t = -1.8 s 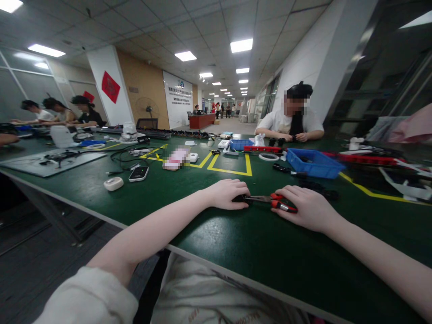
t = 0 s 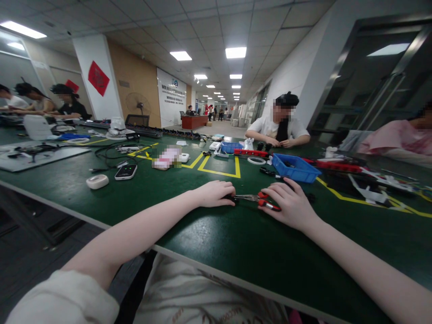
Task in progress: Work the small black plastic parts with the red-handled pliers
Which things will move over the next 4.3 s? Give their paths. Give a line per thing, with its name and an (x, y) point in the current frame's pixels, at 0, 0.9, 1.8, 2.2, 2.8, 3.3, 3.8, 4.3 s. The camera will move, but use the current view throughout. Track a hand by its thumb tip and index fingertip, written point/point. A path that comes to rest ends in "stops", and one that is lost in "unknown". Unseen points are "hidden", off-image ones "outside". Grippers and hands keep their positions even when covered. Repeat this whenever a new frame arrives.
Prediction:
right hand: (263, 203)/(261, 193) (275, 201)/(266, 192) (270, 203)/(264, 193) stops

